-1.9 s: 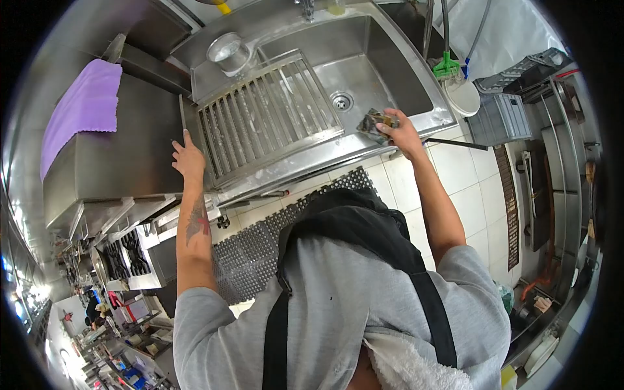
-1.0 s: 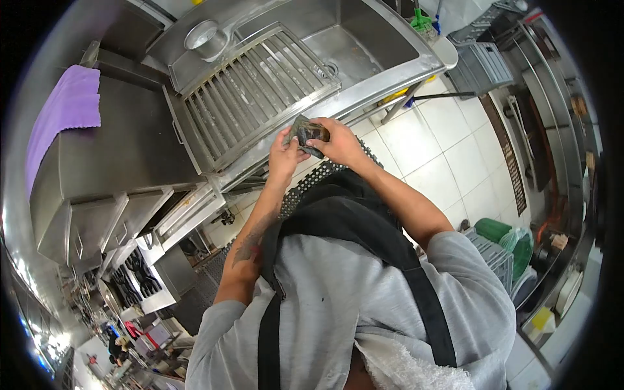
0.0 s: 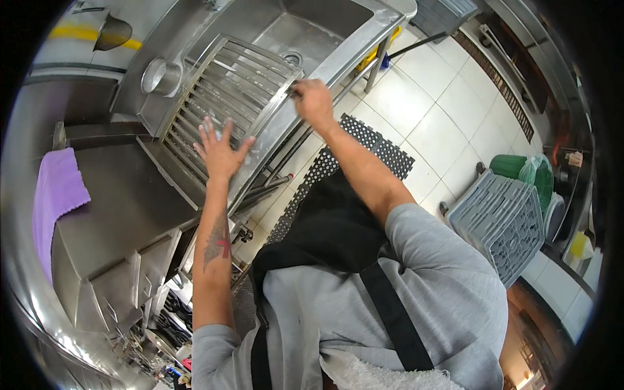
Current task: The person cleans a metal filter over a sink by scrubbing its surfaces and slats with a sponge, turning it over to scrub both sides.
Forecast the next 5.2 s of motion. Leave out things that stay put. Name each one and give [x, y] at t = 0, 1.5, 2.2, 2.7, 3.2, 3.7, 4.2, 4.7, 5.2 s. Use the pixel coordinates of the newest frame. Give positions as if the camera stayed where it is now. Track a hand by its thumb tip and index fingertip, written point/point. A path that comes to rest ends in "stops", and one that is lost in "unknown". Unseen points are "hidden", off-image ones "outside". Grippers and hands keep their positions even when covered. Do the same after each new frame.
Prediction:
dark brown scouring pad: [294, 92] [266, 114] [268, 120] [261, 125] [259, 129] [283, 141] [219, 152] [232, 210] [217, 196]
right hand: [297, 92]/[295, 88] [270, 139]/[265, 116] [275, 136]/[270, 122] [271, 135]/[261, 129] [268, 140]/[255, 136] [290, 139]/[282, 131] [224, 147]/[229, 139] [269, 72]/[271, 51] [276, 74]/[274, 58]

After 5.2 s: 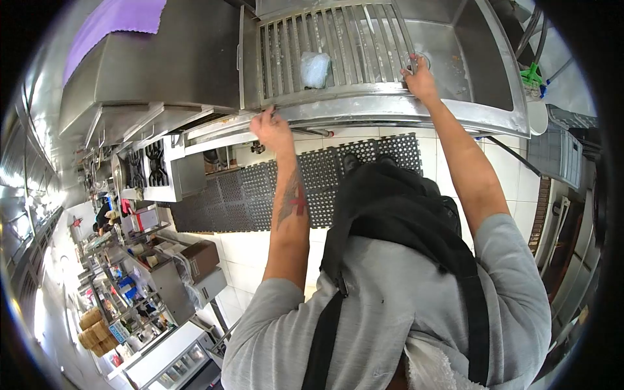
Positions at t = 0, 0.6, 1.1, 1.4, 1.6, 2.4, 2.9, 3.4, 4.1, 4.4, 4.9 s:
dark brown scouring pad: [268, 111] [294, 96] [281, 104] [291, 104] [294, 103] [304, 97] [273, 102] [272, 100] [318, 96] [318, 105] [357, 92]
left hand: [276, 118]/[271, 109] [305, 111]/[297, 92] [294, 115]/[284, 97] [304, 117]/[301, 97] [306, 115]/[307, 96] [310, 113]/[310, 95] [283, 115]/[278, 95] [284, 114]/[279, 95] [321, 110]/[324, 92] [318, 120]/[322, 105] [349, 94]/[352, 91]
right hand: [402, 70]/[413, 56] [400, 69]/[411, 55] [399, 71]/[413, 55] [398, 72]/[412, 54] [398, 73]/[411, 54] [399, 78]/[411, 57] [397, 74]/[410, 54] [398, 75]/[409, 55] [399, 73]/[411, 55] [400, 75]/[412, 57] [351, 89]/[356, 76]

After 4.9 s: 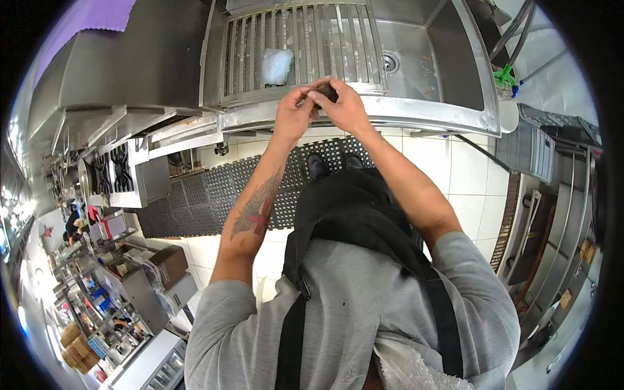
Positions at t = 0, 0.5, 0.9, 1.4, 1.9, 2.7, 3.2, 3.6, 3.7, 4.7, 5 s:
slatted stainless steel filter: [295, 51] [289, 47] [282, 46] [285, 50] [288, 48] [282, 48] [283, 50] [292, 48] [290, 45] [287, 37] [292, 37]
pale blue-green sponge: [277, 66] [277, 66] [277, 66] [277, 66] [277, 66] [277, 66] [277, 66] [277, 66] [277, 66] [297, 23] [291, 59]
dark brown scouring pad: [324, 94] [309, 87] [300, 90] [324, 79] [324, 73] [290, 85] [316, 34] [310, 45] [285, 49] [294, 22] [283, 60]
left hand: [316, 95]/[319, 93] [211, 61]/[193, 60] [209, 62]/[201, 57] [209, 62]/[201, 57] [206, 63]/[198, 62] [210, 63]/[203, 59] [207, 64]/[197, 52] [207, 63]/[200, 50] [207, 64]/[199, 51] [208, 65]/[202, 65] [208, 66]/[203, 69]
right hand: [317, 91]/[323, 77] [306, 88]/[302, 77] [298, 90]/[298, 78] [324, 82]/[320, 73] [326, 79]/[321, 71] [291, 87]/[289, 88] [305, 32]/[305, 26] [305, 42]/[313, 38] [280, 46]/[287, 44] [299, 26]/[292, 23] [294, 58]/[285, 55]

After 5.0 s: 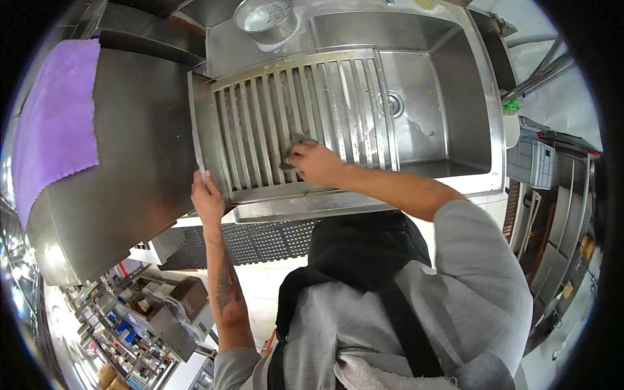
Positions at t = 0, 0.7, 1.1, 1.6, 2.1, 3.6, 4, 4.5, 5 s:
slatted stainless steel filter: [294, 124] [296, 130] [295, 126] [291, 125] [282, 135] [300, 159] [322, 133] [312, 135] [290, 190]
pale blue-green sponge: [296, 147] [213, 134] [214, 172] [205, 159] [189, 140] [384, 144] [396, 133] [381, 26] [307, 71]
dark brown scouring pad: [290, 160] hidden hidden [212, 166] hidden [387, 143] [401, 133] [382, 46] [297, 97]
left hand: [208, 173]/[203, 171] [205, 174]/[204, 168] [205, 172]/[206, 170] [202, 175]/[202, 168] [214, 183]/[204, 177] [210, 154]/[196, 153] [214, 162]/[202, 150] [206, 134]/[192, 132] [307, 105]/[292, 88]
right hand: [302, 157]/[291, 152] [212, 143]/[219, 141] [217, 181]/[222, 169] [205, 166]/[204, 151] [198, 148]/[197, 141] [391, 131]/[392, 128] [402, 121]/[403, 118] [384, 38]/[390, 33] [312, 86]/[303, 62]

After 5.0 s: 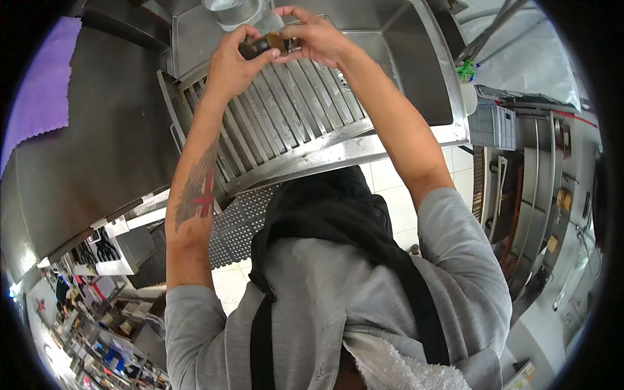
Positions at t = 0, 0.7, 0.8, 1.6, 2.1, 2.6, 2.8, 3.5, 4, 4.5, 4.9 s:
slatted stainless steel filter: [273, 112] [273, 112] [273, 112] [255, 95] [261, 94] [267, 96] stops
pale blue-green sponge: [273, 27] [282, 84] [294, 65] [287, 38] [295, 33] [263, 47] [311, 29] [284, 39] [263, 43] [311, 30] [272, 34]
dark brown scouring pad: [265, 45] [269, 60] [280, 51] [171, 77] stops
left hand: [275, 49]/[261, 39] [277, 69]/[268, 53] [251, 55]/[236, 44] [173, 85]/[159, 77] [172, 85]/[156, 74] [170, 81]/[156, 72] [172, 80]/[158, 75] [173, 74]/[156, 75] [169, 71]/[157, 72] stops
right hand: [279, 30]/[270, 19] [280, 62]/[278, 59] [290, 46]/[294, 42] [287, 43]/[287, 46] [294, 44]/[297, 45] [271, 49]/[272, 51] [303, 35]/[302, 37] [294, 45]/[286, 42] [276, 45]/[275, 44] [307, 38]/[308, 37] [264, 50]/[266, 42]

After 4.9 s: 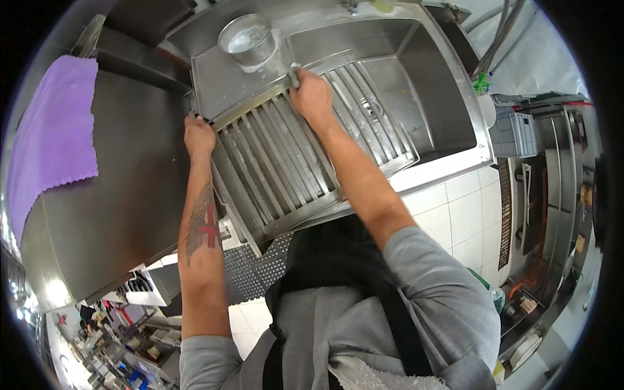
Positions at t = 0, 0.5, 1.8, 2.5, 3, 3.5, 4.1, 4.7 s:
pale blue-green sponge: [295, 75] [234, 115] [234, 116] [300, 67] [253, 94] [269, 83] [259, 106] [275, 94]
right hand: [290, 93]/[291, 85] [242, 121]/[242, 118] [245, 124]/[245, 122] [298, 77]/[299, 78] [259, 99]/[260, 101] [270, 91]/[269, 90] [274, 108]/[272, 99] [269, 105]/[274, 100]

